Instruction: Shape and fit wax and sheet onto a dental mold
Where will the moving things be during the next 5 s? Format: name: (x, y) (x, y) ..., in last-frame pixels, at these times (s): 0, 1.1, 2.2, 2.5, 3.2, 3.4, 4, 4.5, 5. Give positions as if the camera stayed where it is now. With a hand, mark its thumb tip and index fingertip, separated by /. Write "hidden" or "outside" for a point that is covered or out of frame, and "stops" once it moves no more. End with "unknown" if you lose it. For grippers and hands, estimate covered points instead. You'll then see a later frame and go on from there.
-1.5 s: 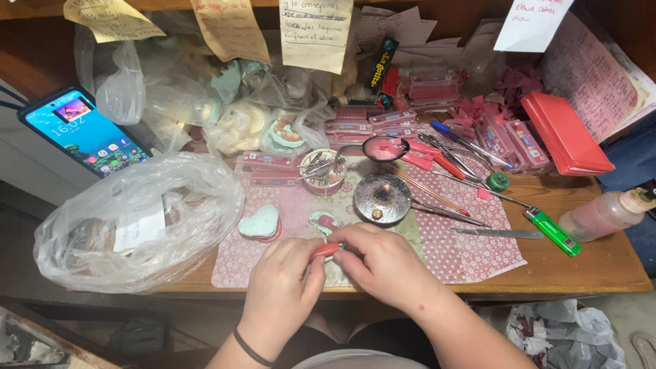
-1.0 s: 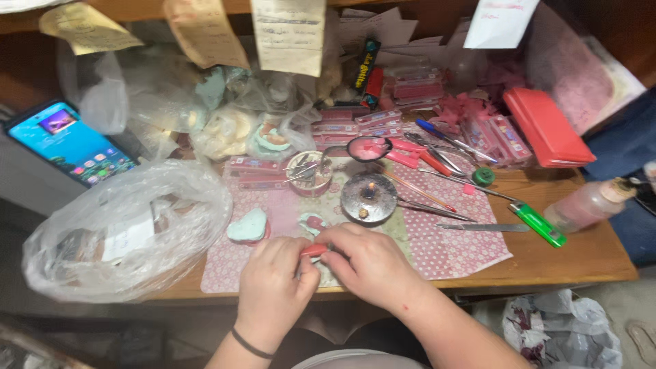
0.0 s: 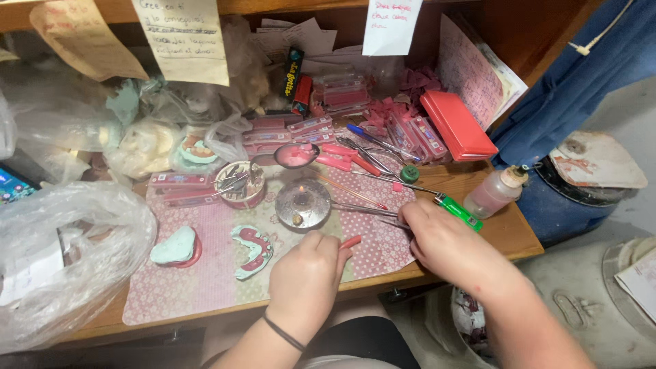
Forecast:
flat metal scalpel: (398, 224) (357, 254) (405, 234) (421, 228) stops
short red wax roll: (350, 243) (350, 243) (333, 240) (333, 244) (329, 260) (328, 268) (325, 281) (323, 282) (320, 281)
small red wax piece: hidden hidden (362, 229) (360, 233) (334, 244) stops
left hand: (349, 249)/(330, 257) (348, 251)/(334, 258) (334, 247)/(327, 260) (335, 263)/(339, 257) (326, 269)/(328, 250) (330, 274)/(329, 251) (329, 284)/(329, 267) (328, 286)/(326, 270) (323, 286)/(322, 268)
right hand: (420, 241)/(412, 232) (380, 286)/(364, 257) (385, 228)/(386, 219) (357, 234)/(361, 227) (346, 264)/(335, 250) (334, 266)/(335, 279) (368, 156)/(379, 155) (358, 163)/(372, 170) (359, 165)/(370, 165)

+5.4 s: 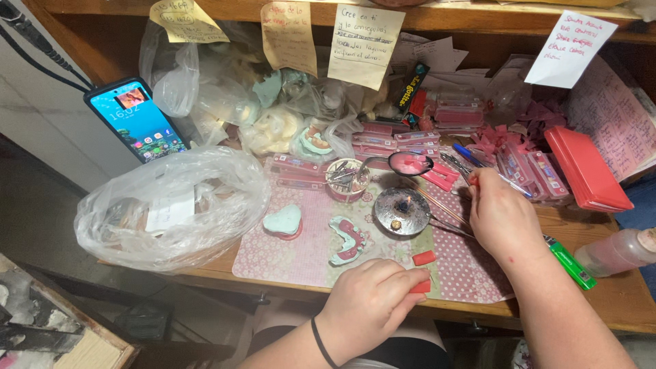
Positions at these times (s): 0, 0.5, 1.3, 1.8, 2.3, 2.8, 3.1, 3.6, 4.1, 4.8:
short red wax roll: (420, 286) (420, 286) (391, 265) (391, 266) (397, 266) (404, 276) (462, 187) stops
small red wax piece: (423, 257) (423, 257) (428, 262) (428, 263) (467, 238) (442, 276) (493, 192) (488, 187) stops
long red wax roll: (473, 179) hidden hidden hidden hidden hidden hidden (383, 245) (329, 245) (336, 246)
left hand: (421, 293)/(424, 275) (420, 293)/(424, 276) (396, 269)/(399, 254) (396, 271)/(399, 258) (403, 272)/(405, 258) (415, 278)/(413, 267) (401, 283)/(396, 267) (347, 266)/(333, 236) (326, 254)/(326, 241) (323, 255)/(334, 241)
right hand: (472, 189)/(475, 183) (466, 189)/(481, 194) (420, 264)/(421, 260) (424, 264)/(424, 262) (443, 235)/(441, 224) (413, 275)/(414, 281) (470, 189)/(482, 194) (385, 256)/(384, 235) (349, 256)/(351, 229) (347, 255)/(344, 244)

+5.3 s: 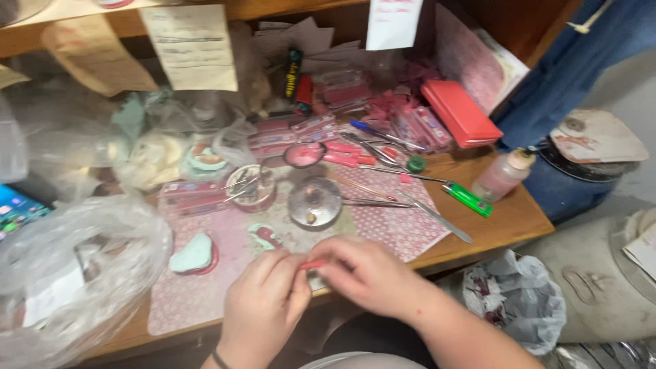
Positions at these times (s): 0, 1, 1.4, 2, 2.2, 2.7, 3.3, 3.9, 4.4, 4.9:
flat metal scalpel: (440, 218) (401, 241) (386, 240) (389, 245) (425, 234) (449, 205) stops
long red wax roll: (313, 264) (379, 228) (379, 228) (375, 229) (374, 230) (371, 231) (314, 298) (268, 304) (272, 296) (274, 292)
small red wax piece: hidden hidden hidden (397, 218) (397, 218) (398, 225) (359, 237) stops
left hand: (303, 272)/(306, 261) (378, 239)/(361, 245) (377, 239)/(362, 244) (372, 237)/(361, 243) (355, 246)/(358, 243) (373, 253)/(375, 239) (318, 304)/(315, 289) (264, 307)/(262, 306) (277, 299)/(270, 288) (282, 296)/(277, 287)
right hand: (325, 267)/(320, 254) (415, 255)/(408, 237) (412, 269)/(397, 245) (412, 262)/(399, 246) (432, 240)/(435, 231) (400, 226)/(400, 218) (325, 294)/(324, 310) (270, 297)/(280, 321) (278, 284)/(280, 306) (282, 282)/(288, 306)

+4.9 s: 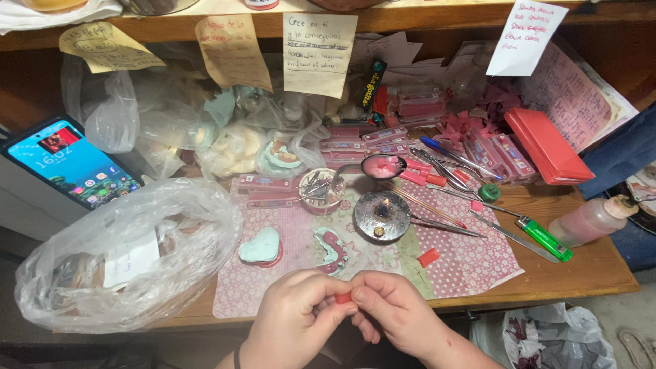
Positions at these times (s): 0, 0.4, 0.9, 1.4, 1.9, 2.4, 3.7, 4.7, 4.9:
light green dental mold with pink wax and teeth: (331, 250) (331, 250) (331, 250) (330, 252) (337, 267) (337, 262) (335, 263) (340, 272) (339, 273)
long red wax roll: (343, 297) (361, 299) (390, 204) (390, 203) (341, 284) (335, 289) (334, 291) (322, 257) (322, 255)
small red wax piece: (427, 257) (427, 257) (427, 257) (427, 257) (427, 257) (427, 257) (427, 257) (426, 261) (379, 270)
left hand: (353, 304)/(349, 293) (369, 309)/(366, 295) (306, 279)/(295, 272) (325, 282)/(314, 267) (337, 305)/(326, 284) (336, 295)/(332, 288) (342, 298)/(329, 293) (335, 294)/(324, 225) (333, 294)/(325, 230)
right hand: (352, 289)/(353, 314) (372, 311)/(370, 285) (396, 212)/(399, 199) (395, 209)/(398, 194) (351, 284)/(341, 276) (345, 296)/(340, 284) (343, 290)/(345, 282) (424, 265)/(427, 257) (384, 275)/(378, 264)

